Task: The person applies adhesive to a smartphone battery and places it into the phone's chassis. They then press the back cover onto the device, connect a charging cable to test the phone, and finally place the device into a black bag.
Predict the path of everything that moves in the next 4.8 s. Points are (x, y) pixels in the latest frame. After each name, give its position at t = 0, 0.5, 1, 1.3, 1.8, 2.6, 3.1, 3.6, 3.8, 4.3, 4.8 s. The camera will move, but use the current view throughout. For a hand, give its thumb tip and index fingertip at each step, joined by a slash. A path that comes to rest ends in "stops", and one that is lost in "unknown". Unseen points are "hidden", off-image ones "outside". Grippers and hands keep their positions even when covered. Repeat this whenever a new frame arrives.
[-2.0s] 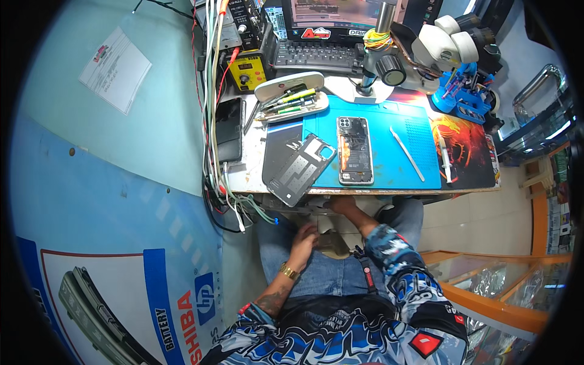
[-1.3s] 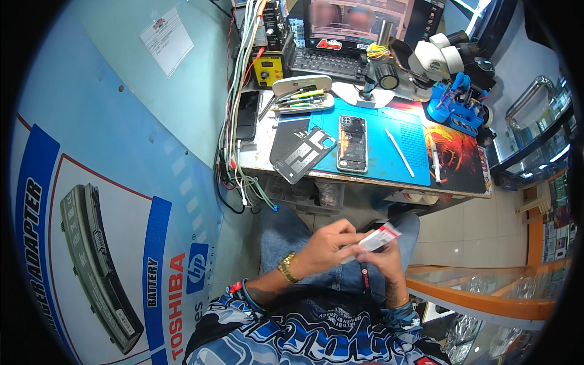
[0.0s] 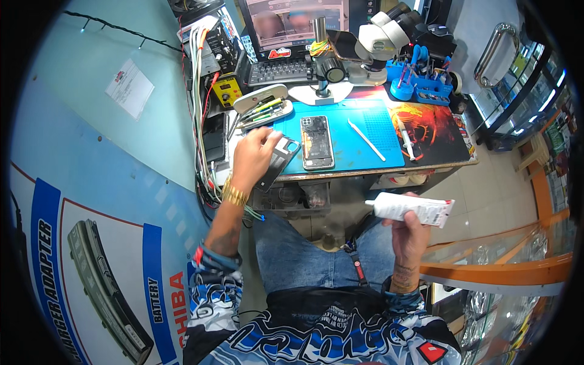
white and red adhesive tube: (412, 209) (398, 203) (373, 201) (350, 234) (349, 241) (345, 244) (345, 238) (347, 233) (345, 234) (348, 230) (352, 224)
black phone back cover: (278, 162) (278, 158) (272, 165) (290, 202) (309, 224) (318, 226) (317, 227) (318, 227) (318, 228) (317, 229) (316, 237)
left hand: (277, 134)/(273, 134) (280, 155)/(263, 145) (268, 156)/(272, 151) (282, 200)/(311, 188) (295, 189)/(329, 187) (301, 192)/(337, 192) (300, 192)/(337, 193) stops
right hand: (410, 213)/(409, 193) (402, 204)/(393, 195) (372, 207)/(372, 192) (341, 249)/(344, 221) (341, 255)/(343, 233) (337, 256)/(338, 238) (336, 247)/(339, 229) (338, 242)/(340, 226) (337, 243)/(340, 227) (340, 238)/(343, 220) (342, 232)/(345, 215)

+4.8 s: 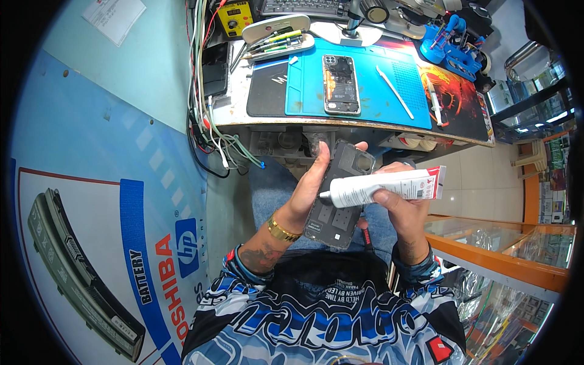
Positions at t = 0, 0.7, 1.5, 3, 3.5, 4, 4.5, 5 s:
white and red adhesive tube: (386, 186) (394, 178) (397, 176) (407, 161) (403, 160) (408, 165) stops
left hand: (318, 141)/(365, 148) (321, 146)/(369, 151) (318, 153)/(370, 161) (317, 159)/(362, 168) (310, 159)/(353, 163) (309, 160)/(351, 161) stops
right hand: (374, 194)/(379, 174) (385, 179)/(389, 163) (388, 178)/(394, 160) (397, 162)/(404, 149) (393, 162)/(399, 149) (397, 165)/(403, 153) (398, 167)/(406, 154) (401, 170)/(408, 158)

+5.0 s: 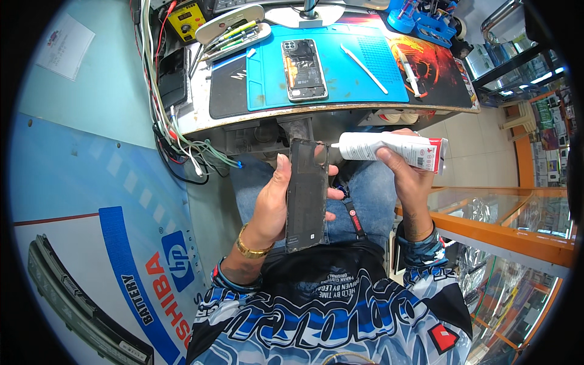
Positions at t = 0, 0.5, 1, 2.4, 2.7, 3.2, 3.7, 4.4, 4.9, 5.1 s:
white and red adhesive tube: (391, 149) (391, 155) (390, 162) (390, 169) (387, 174) (382, 186) (379, 193) (376, 199) (372, 203) (368, 204)
black phone back cover: (307, 195) (307, 193) (306, 192) (305, 187) (304, 186) (303, 184) (302, 181) (297, 177) (297, 172) (299, 171)
left hand: (278, 155)/(321, 149) (278, 152)/(320, 147) (279, 151)/(322, 147) (278, 143)/(320, 141) (277, 144)/(318, 140) (274, 142)/(317, 138) (270, 138)/(316, 136) (264, 134)/(310, 132) (262, 134)/(307, 127) (265, 132)/(309, 126)
right hand: (380, 152)/(385, 138) (378, 157)/(384, 142) (376, 168)/(382, 152) (375, 176)/(382, 159) (372, 182)/(379, 164) (368, 196)/(374, 177) (367, 202)/(371, 181) (360, 213)/(364, 192) (357, 217)/(360, 196) (354, 219)/(357, 196)

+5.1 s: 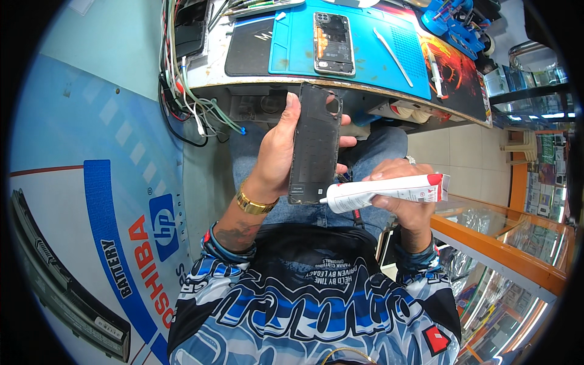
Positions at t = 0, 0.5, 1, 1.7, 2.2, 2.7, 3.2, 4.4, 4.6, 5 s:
white and red adhesive tube: (386, 191) (380, 189) (378, 183) (396, 189) (394, 187) (403, 176) (401, 179) (417, 135) (420, 130) (417, 124)
black phone back cover: (316, 144) (321, 145) (326, 143) (316, 139) (315, 139) (315, 141) (315, 140) (322, 157) stops
left hand: (287, 96)/(333, 99) (293, 95)/(339, 101) (300, 94)/(344, 101) (284, 91)/(334, 96) (282, 92)/(331, 95) (282, 93)/(331, 95) (282, 91)/(330, 95) (295, 104)/(345, 111) stops
right hand: (368, 204)/(376, 180) (361, 203)/(368, 179) (359, 197)/(367, 173) (380, 199)/(388, 178) (379, 196)/(388, 175) (388, 183)/(400, 162) (386, 186)/(396, 164) (405, 137)/(415, 118) (408, 130)/(417, 115) (406, 125)/(414, 109)

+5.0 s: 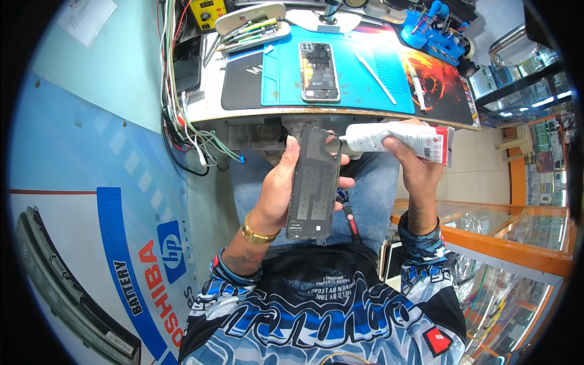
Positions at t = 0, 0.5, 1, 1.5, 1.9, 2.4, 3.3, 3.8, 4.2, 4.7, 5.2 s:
white and red adhesive tube: (398, 140) (408, 120) (346, 116) (199, 147) (229, 171) (226, 173) (277, 177) (296, 178) stops
black phone back cover: (314, 182) (262, 84) (280, 82) stops
small white tube cap: (268, 49) hidden hidden hidden hidden hidden (289, 120) (311, 125) (315, 126) stops
left hand: (288, 138)/(332, 139) (238, 59)/(268, 62) (281, 100)/(265, 70) (191, 136)/(195, 111) (226, 159)/(229, 139) (223, 161)/(225, 141) (282, 168)/(278, 129) (304, 175)/(300, 133) (306, 176)/(302, 135) stops
right hand: (388, 142)/(394, 126) (417, 123)/(407, 114) (356, 122)/(342, 112) (294, 60)/(280, 57) (280, 44)/(277, 48) (281, 48)/(282, 44) (296, 118)/(285, 109) (319, 122)/(309, 114) (324, 122)/(312, 116) stops

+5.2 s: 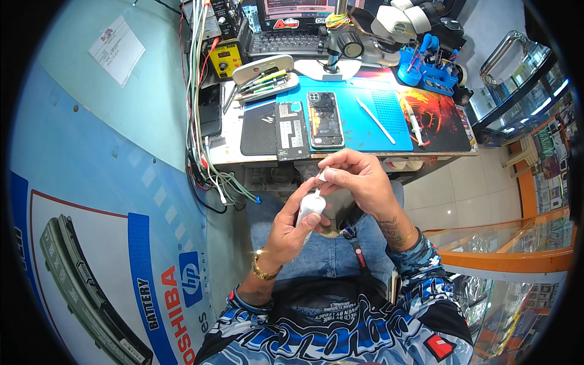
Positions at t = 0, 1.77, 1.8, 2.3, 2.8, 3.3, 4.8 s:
white and red adhesive tube: (310, 215) (310, 219) (310, 220) (300, 220) (302, 218) (291, 182) hidden
small white tube cap: (324, 174) (320, 209) (320, 210) (331, 219) (327, 213) hidden hidden
left hand: (316, 215)/(312, 180) (320, 226)/(314, 200) (320, 227)/(315, 202) (316, 225)/(324, 208) (320, 224)/(321, 205) (305, 188)/(314, 176) (281, 175)/(266, 167)
right hand: (330, 171)/(322, 164) (322, 210)/(324, 207) (323, 212)/(324, 208) (327, 209)/(327, 222) (330, 211)/(329, 212) (361, 193)/(343, 196) (340, 194)/(330, 189)

